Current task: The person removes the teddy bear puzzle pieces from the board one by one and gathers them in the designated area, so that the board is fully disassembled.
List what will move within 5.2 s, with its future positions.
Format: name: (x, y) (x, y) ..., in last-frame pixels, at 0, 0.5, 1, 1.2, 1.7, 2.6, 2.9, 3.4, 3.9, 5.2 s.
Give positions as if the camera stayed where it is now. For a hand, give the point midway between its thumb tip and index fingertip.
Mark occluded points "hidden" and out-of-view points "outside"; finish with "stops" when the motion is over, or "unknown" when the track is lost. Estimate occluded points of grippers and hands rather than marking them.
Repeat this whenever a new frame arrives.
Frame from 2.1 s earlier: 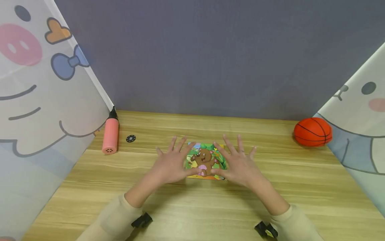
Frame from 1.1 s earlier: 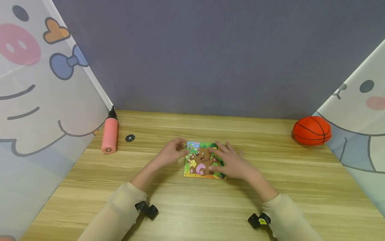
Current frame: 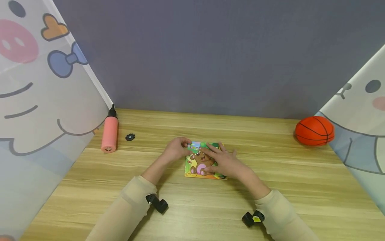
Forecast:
blue sky and green bush puzzle piece: (194, 147) (194, 147) (194, 146) (194, 146) (193, 145) (179, 146) (172, 147) (160, 146) (149, 147) (140, 149)
left hand: (191, 150) (191, 150) (191, 147) (191, 147) (189, 144) (173, 144) (166, 144) (154, 144) (142, 145) (133, 146)

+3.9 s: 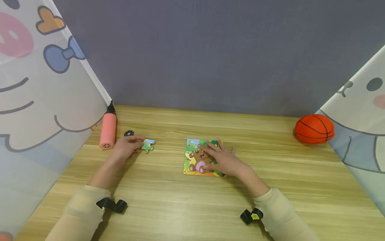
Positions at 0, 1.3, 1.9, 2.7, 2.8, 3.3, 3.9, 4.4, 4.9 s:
blue sky and green bush puzzle piece: (148, 145) (138, 146) stops
left hand: (141, 142) (131, 143) (139, 141) (167, 144) (171, 144) (185, 146) (193, 147) (198, 148) (198, 150)

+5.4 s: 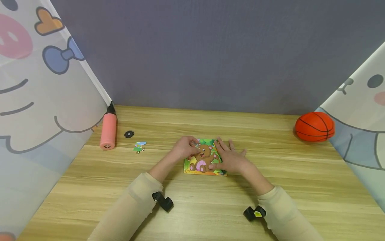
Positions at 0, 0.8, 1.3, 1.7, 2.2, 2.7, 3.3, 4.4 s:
bear forehead and treetop puzzle piece: (205, 145) (205, 144) (205, 144) (205, 144) (200, 142) (195, 143) (185, 142) (167, 144)
left hand: (199, 150) (199, 148) (199, 146) (198, 144) (192, 143) (186, 143) (177, 143) (156, 143)

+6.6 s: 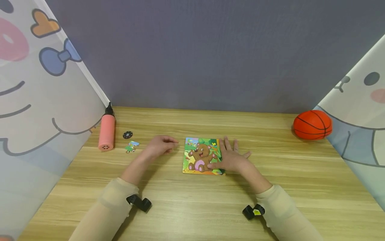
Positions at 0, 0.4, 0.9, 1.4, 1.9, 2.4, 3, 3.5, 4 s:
left hand: (176, 146) (188, 147) (201, 149) (209, 148) (211, 147) (211, 146) (211, 145) (210, 145) (205, 142)

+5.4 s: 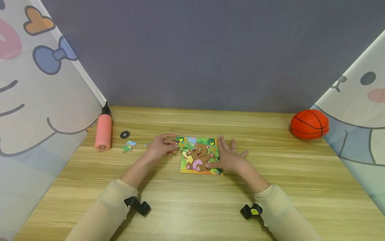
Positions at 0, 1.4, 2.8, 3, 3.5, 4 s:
green foliage puzzle piece with yellow flower: (182, 143) (173, 147) hidden hidden hidden hidden
left hand: (175, 143) (167, 147) (185, 156) stops

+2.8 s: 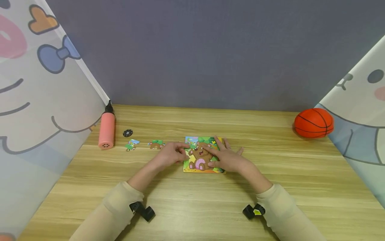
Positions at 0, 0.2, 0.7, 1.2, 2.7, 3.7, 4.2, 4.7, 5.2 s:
bear paw and cheek puzzle piece: (192, 153) (192, 153) (194, 152) (194, 150) (190, 149) (168, 151) (158, 153) (148, 154) (137, 156)
left hand: (188, 155) (188, 155) (189, 155) (189, 154) (182, 149) (160, 150) (150, 151) (139, 152) (127, 154)

